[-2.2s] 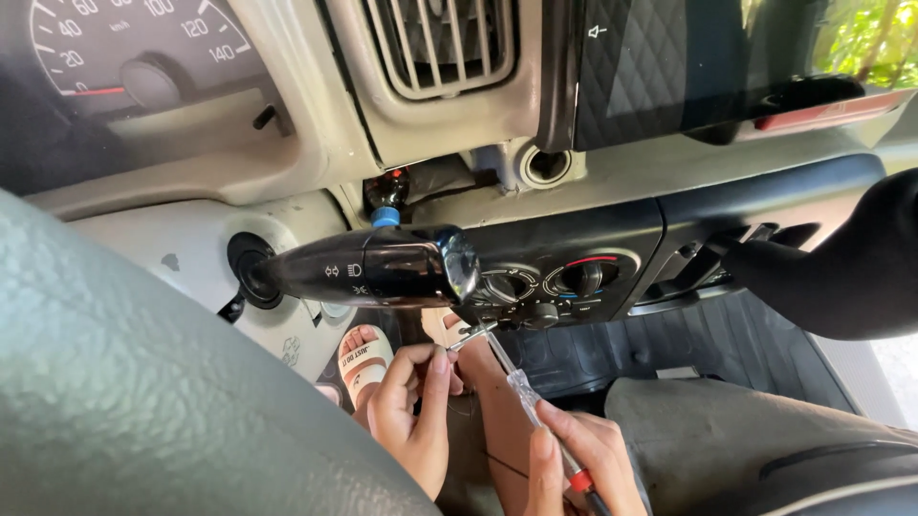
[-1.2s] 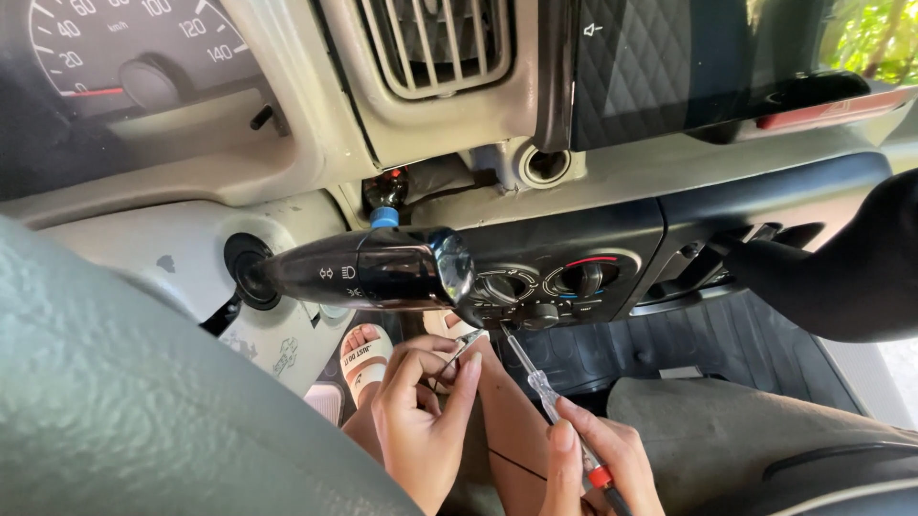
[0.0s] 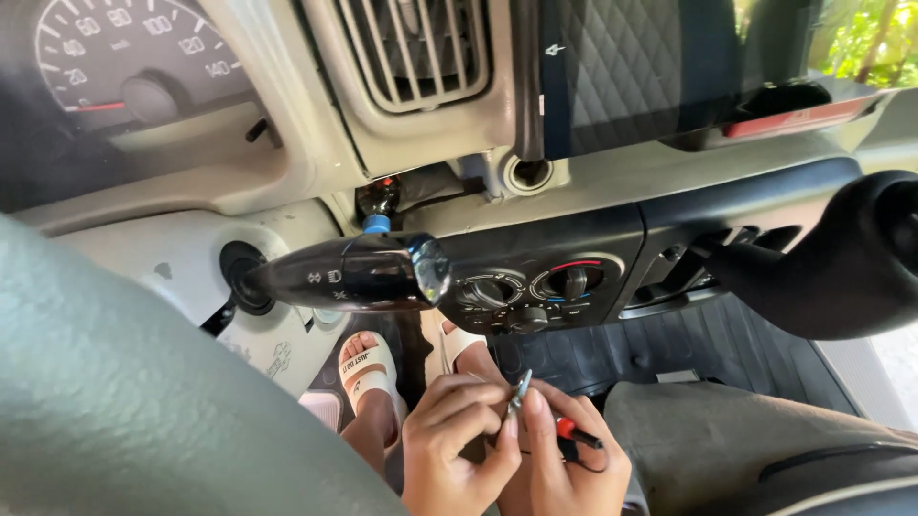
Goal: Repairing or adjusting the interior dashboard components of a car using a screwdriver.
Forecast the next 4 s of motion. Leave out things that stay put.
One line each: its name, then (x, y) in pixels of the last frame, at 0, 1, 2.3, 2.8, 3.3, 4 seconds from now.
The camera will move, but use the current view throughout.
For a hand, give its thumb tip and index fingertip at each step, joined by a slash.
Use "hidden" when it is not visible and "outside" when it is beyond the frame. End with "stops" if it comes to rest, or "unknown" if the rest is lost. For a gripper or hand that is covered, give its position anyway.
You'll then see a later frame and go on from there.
clear tester screwdriver with wire and clip: (542, 419) (535, 404) (528, 374) (558, 398) (630, 437) (603, 400)
left hand: (512, 405)/(497, 442) (512, 411)/(500, 429) (511, 403)/(507, 410) (519, 401)/(505, 397) (482, 384)/(488, 386) (488, 382)/(495, 389)
right hand: (532, 392)/(527, 380) (523, 393)/(517, 409) (508, 360)/(506, 370) (587, 378)/(589, 388) (654, 466)/(634, 455) (636, 452)/(642, 418)

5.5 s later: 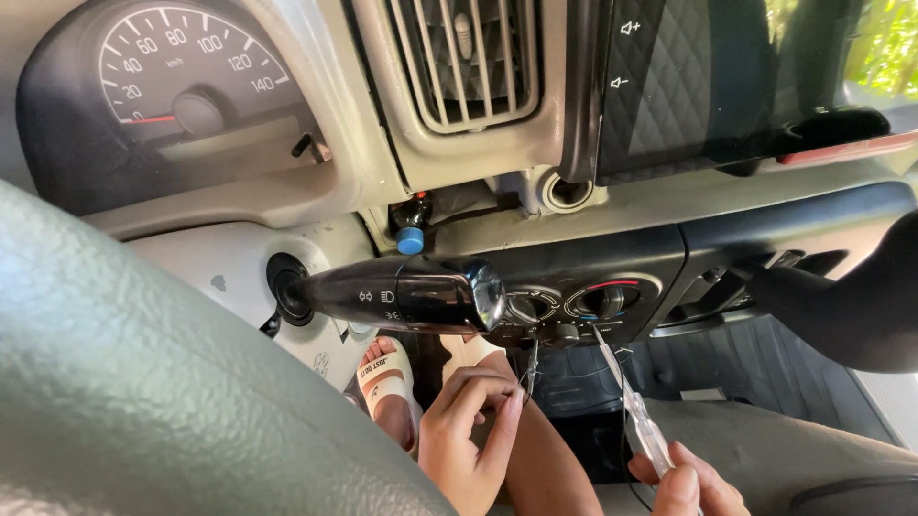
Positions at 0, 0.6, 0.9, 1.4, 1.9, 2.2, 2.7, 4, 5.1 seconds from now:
clear tester screwdriver with wire and clip: (644, 426) (641, 425) (639, 427) (655, 427) (650, 424) (651, 427) (647, 422) (604, 433) (608, 436)
left hand: (513, 398)/(520, 402) (511, 399)/(519, 406) (511, 398)/(520, 402) (510, 397)/(519, 404) (512, 397)/(521, 402) (515, 397)/(520, 393) (502, 370)/(509, 367) (503, 321)/(500, 310) (525, 326)/(500, 315)
right hand: (682, 467)/(671, 447) (681, 469)/(671, 450) (675, 465)/(661, 447) (688, 476)/(688, 454) (684, 468)/(680, 447) (684, 472)/(680, 447) (683, 467)/(676, 451) (630, 488)/(631, 464) (640, 488)/(636, 468)

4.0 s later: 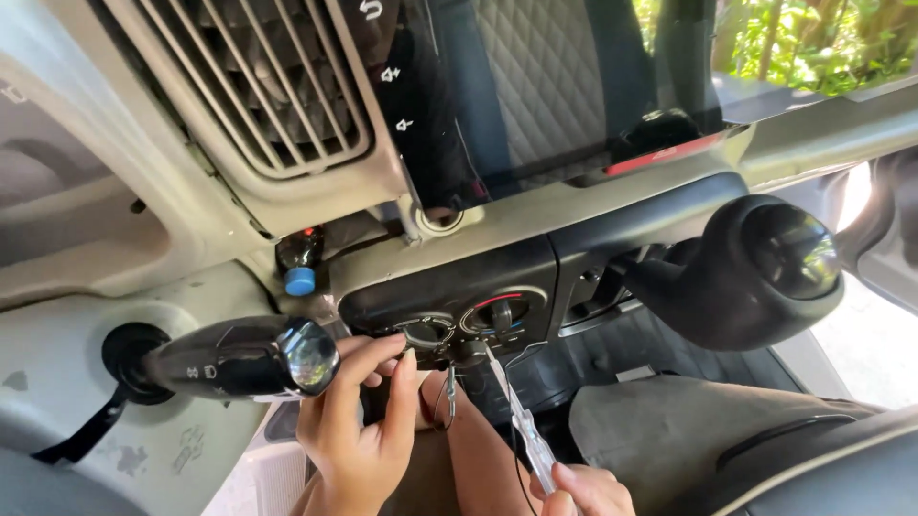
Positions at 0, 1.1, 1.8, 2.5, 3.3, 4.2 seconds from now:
clear tester screwdriver with wire and clip: (532, 441) (538, 443) (552, 442) (499, 424) (505, 424) (489, 449)
left hand: (403, 353)/(399, 342) (432, 353)/(402, 347) (430, 355)/(402, 344) (433, 356)/(406, 340) (425, 362)/(401, 346) (407, 376)/(372, 348)
right hand: (560, 494)/(560, 468) (570, 491)/(567, 469) (583, 487)/(579, 463) (523, 485)/(525, 447) (542, 473)/(530, 445) outside/(518, 485)

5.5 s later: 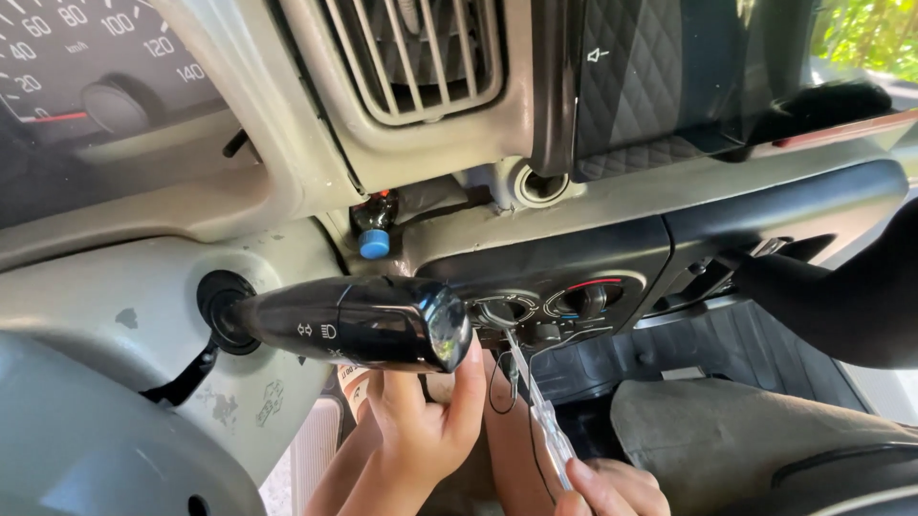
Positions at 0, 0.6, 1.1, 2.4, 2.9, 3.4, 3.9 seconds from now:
clear tester screwdriver with wire and clip: (554, 434) (559, 439) (556, 424) (568, 425) (565, 426) (582, 434) (603, 421)
left hand: (469, 349)/(439, 323) (469, 344)/(435, 316) (468, 348)/(438, 316) (475, 353)/(448, 314) (475, 353)/(469, 310) (483, 356)/(460, 314) (489, 359)/(473, 315)
right hand: (570, 497)/(575, 462) (579, 513)/(585, 470) (574, 483)/(580, 455) (585, 486)/(594, 457) (587, 488)/(594, 456) (604, 494)/(611, 457) (618, 489)/(629, 453)

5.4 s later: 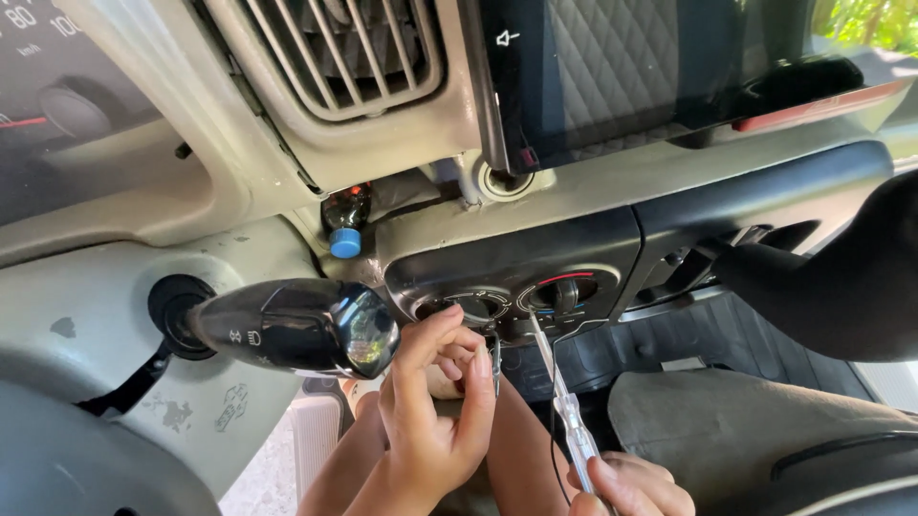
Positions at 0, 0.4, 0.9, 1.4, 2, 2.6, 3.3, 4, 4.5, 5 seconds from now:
clear tester screwdriver with wire and clip: (577, 429) (573, 419) (569, 421) (582, 425) (611, 422) (614, 412) (579, 414) (571, 428) (586, 432) (604, 446)
left hand: (474, 356)/(452, 314) (475, 355)/(450, 312) (473, 355)/(449, 315) (475, 357)/(455, 315) (516, 372)/(531, 349) (516, 369)/(530, 349) (513, 368)/(513, 316) (525, 370)/(515, 310) (528, 369)/(518, 311) (524, 371)/(538, 328)
right hand: (590, 489)/(598, 455) (576, 486)/(589, 454) (580, 484)/(587, 453) (597, 484)/(603, 454) (620, 486)/(633, 449) (614, 476)/(632, 447) (570, 472)/(582, 458) (567, 482)/(576, 464) (592, 494)/(604, 454) (613, 499)/(613, 450)

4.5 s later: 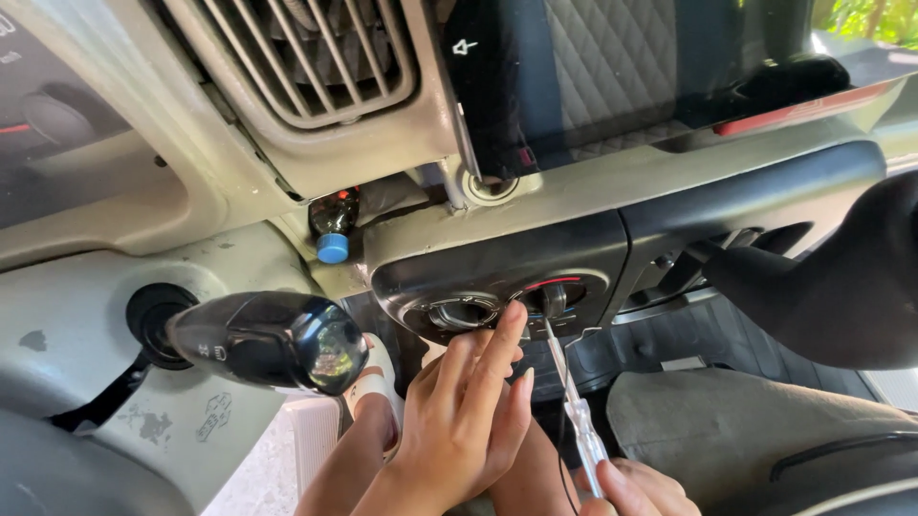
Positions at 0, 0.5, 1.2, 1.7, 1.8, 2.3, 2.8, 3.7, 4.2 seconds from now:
clear tester screwdriver with wire and clip: (585, 433) (603, 447) (603, 445) (601, 447) (600, 446) (601, 445) (603, 436) (592, 436) (583, 437)
left hand: (525, 370)/(513, 312) (520, 373)/(534, 330) (519, 373)/(533, 332) (517, 365)/(535, 326) (517, 366)/(535, 326) (517, 366)/(537, 326) (466, 339)/(456, 319) (462, 334)/(453, 332) (473, 328)/(455, 361)
right hand: (590, 496)/(602, 456) (612, 501)/(612, 451) (615, 492)/(603, 455) (608, 472)/(586, 507) (610, 476)/(588, 496) (608, 480)/(591, 485) (626, 500)/(623, 450) (595, 494)/(615, 445) (589, 496)/(602, 445)

